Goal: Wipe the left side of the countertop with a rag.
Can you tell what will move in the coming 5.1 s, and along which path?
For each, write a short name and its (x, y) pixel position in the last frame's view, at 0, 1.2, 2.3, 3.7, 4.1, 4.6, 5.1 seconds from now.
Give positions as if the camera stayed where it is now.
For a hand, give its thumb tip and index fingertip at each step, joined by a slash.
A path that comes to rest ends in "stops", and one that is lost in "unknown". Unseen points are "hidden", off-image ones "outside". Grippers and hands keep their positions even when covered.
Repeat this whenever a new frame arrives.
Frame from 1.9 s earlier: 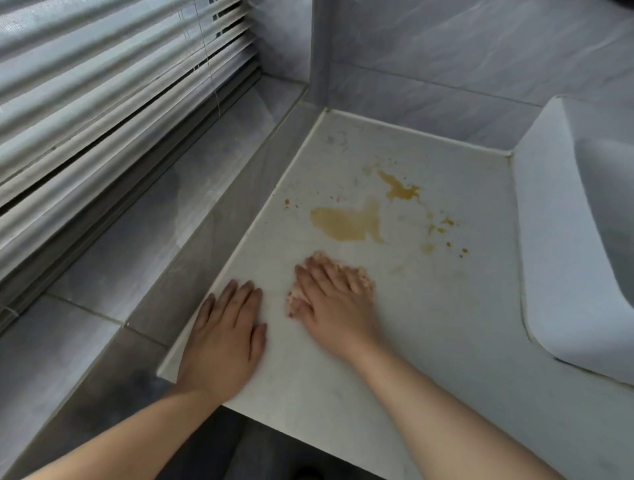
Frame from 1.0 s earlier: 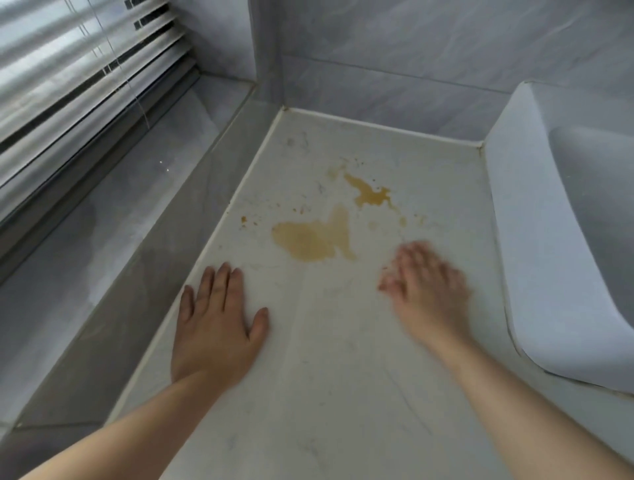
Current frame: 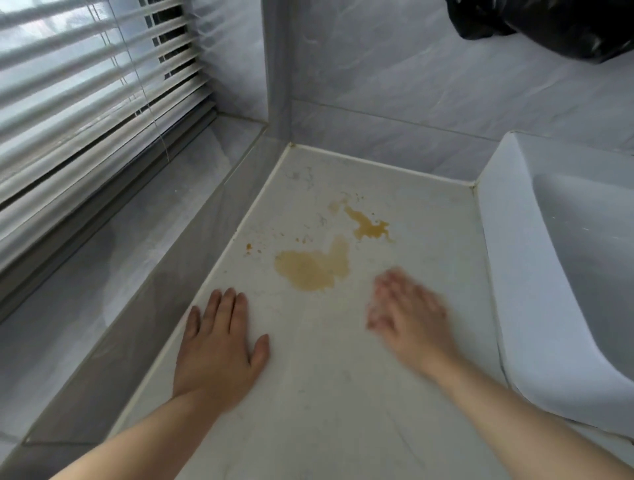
small pink patterned rag: (406, 300) (385, 252) (363, 281) (278, 263) (257, 251) (282, 222) (332, 242)
left hand: (259, 339)/(233, 315) (260, 342)/(234, 304) (259, 345)/(236, 301) (260, 347)/(227, 305) stops
right hand: (375, 314)/(376, 282) (355, 248)/(373, 228) (334, 296)/(341, 269) (242, 256)/(267, 230) (228, 252)/(241, 217) (255, 219)/(270, 198) (296, 242)/(310, 217)

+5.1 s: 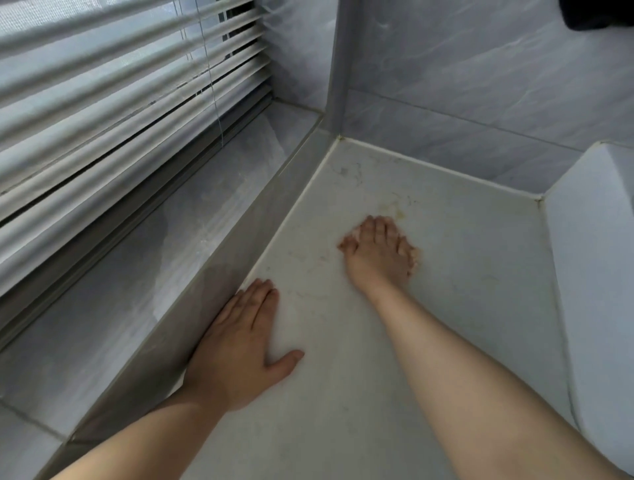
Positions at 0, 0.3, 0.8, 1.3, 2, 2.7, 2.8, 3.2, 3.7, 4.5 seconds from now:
small pink patterned rag: (380, 246) (401, 257) (440, 278) (494, 274) (500, 266) (475, 286) (513, 274) (473, 248) (375, 209) (331, 210)
left hand: (299, 342)/(267, 298) (301, 338)/(270, 297) (323, 274)/(312, 247) (335, 269)/(320, 231) (334, 268)/(313, 227) (335, 269)/(314, 226) (334, 267)/(314, 226) (334, 265)/(315, 225) (336, 265)/(316, 223) (334, 265)/(296, 221)
right hand: (342, 242)/(358, 217) (371, 255)/(382, 228) (423, 274)/(436, 247) (459, 264)/(472, 243) (460, 250)/(482, 237) (445, 285)/(454, 262) (483, 259)/(501, 246) (448, 237)/(466, 222) (351, 207)/(350, 189) (302, 211)/(300, 192)

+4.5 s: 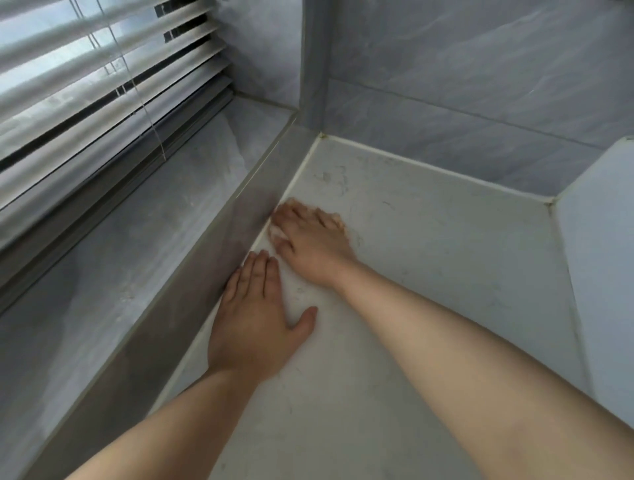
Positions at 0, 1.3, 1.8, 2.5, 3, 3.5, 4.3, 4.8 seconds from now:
small pink patterned rag: (312, 227) (523, 283) (517, 254) (357, 165) (423, 189) (399, 192) (358, 188) (447, 224)
left hand: (313, 305)/(268, 245) (316, 312)/(301, 257) (325, 273)/(306, 225) (320, 279)/(300, 239) (322, 276)/(299, 238) (326, 270)/(296, 228) (327, 269)/(299, 216) (325, 271)/(303, 208)
right hand: (276, 231)/(275, 206) (489, 263)/(508, 250) (490, 237)/(507, 224) (332, 148)/(350, 145) (395, 181)/(396, 170) (370, 180)/(374, 167) (339, 192)/(335, 172) (416, 207)/(420, 199)

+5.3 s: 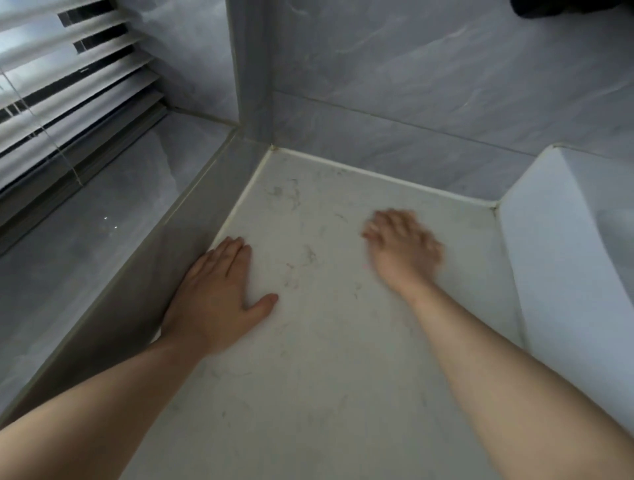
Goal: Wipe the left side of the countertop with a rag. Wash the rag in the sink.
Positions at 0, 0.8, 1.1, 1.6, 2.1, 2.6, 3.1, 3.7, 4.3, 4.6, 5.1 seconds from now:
small pink patterned rag: (403, 239) (252, 240) (261, 221) (281, 270) (462, 349) (353, 403) outside outside outside outside outside
left hand: (275, 294)/(250, 236) (207, 339)/(208, 324) (203, 343)/(205, 333) (214, 343)/(211, 320) (208, 422)/(195, 362) outside/(159, 433) outside outside outside outside outside
right hand: (383, 235)/(386, 216) (221, 241)/(232, 219) (231, 216)/(242, 200) (261, 286)/(257, 265) (421, 329)/(428, 311) (326, 429)/(320, 388) outside outside outside outside outside

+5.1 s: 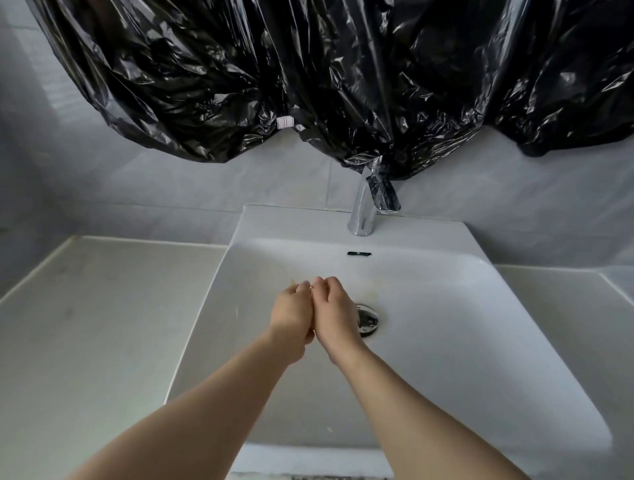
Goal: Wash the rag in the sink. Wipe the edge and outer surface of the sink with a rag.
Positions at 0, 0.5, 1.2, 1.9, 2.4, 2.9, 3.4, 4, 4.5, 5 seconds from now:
small pink patterned rag: (312, 317) (314, 309) (305, 268) (325, 221) (305, 219) (283, 218) (326, 223) (398, 243) (447, 235) (455, 241)
left hand: (307, 290)/(318, 296) (315, 281)/(311, 290) (291, 241)/(290, 250) (252, 250)/(235, 243) (252, 251)/(237, 246) (253, 249)/(235, 245) (250, 247)/(235, 235) (343, 250)/(337, 218) (348, 260)/(345, 216) (346, 259)/(346, 217)
right hand: (316, 277)/(314, 298) (321, 280)/(321, 288) (325, 246)/(328, 240) (306, 218)/(312, 212) (286, 218)/(288, 208) (274, 217)/(277, 213) (310, 217)/(317, 209) (378, 231)/(381, 236) (415, 223)/(422, 216) (430, 226)/(430, 223)

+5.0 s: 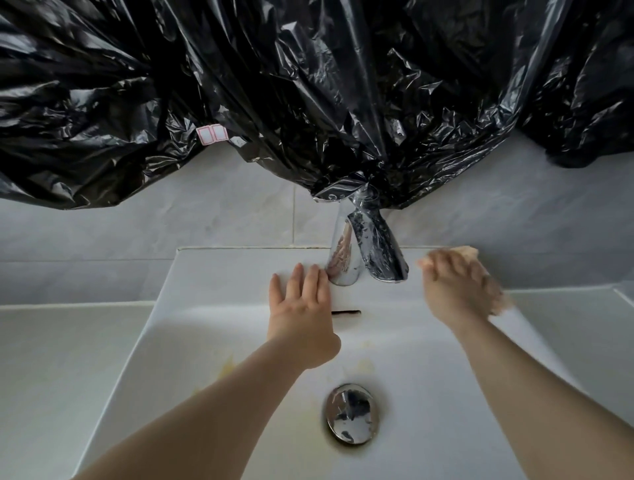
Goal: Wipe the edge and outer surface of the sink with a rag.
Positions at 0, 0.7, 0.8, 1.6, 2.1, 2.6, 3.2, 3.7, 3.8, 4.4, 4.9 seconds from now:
small pink patterned rag: (466, 279) (425, 271) (470, 274) (483, 287) (521, 316) (508, 299) (489, 274) (506, 298) (516, 285) (538, 316) (524, 320)
left hand: (326, 321)/(321, 260) (367, 316)/(326, 268) (382, 325)/(340, 283) (463, 286)/(441, 263) (473, 276)/(443, 257) (474, 274)/(449, 248) (475, 274)/(449, 250) (485, 284)/(455, 265) (496, 301)/(467, 280) (529, 364)/(516, 330) (528, 367)/(492, 328)
right hand: (432, 262)/(429, 254) (399, 264)/(395, 249) (433, 262)/(428, 251) (480, 277)/(472, 280) (513, 274)/(497, 290) (498, 273)/(481, 291) (491, 262)/(476, 277) (516, 287)/(498, 299) (522, 284)/(505, 300) (564, 325)/(515, 335) (523, 323)/(498, 325)

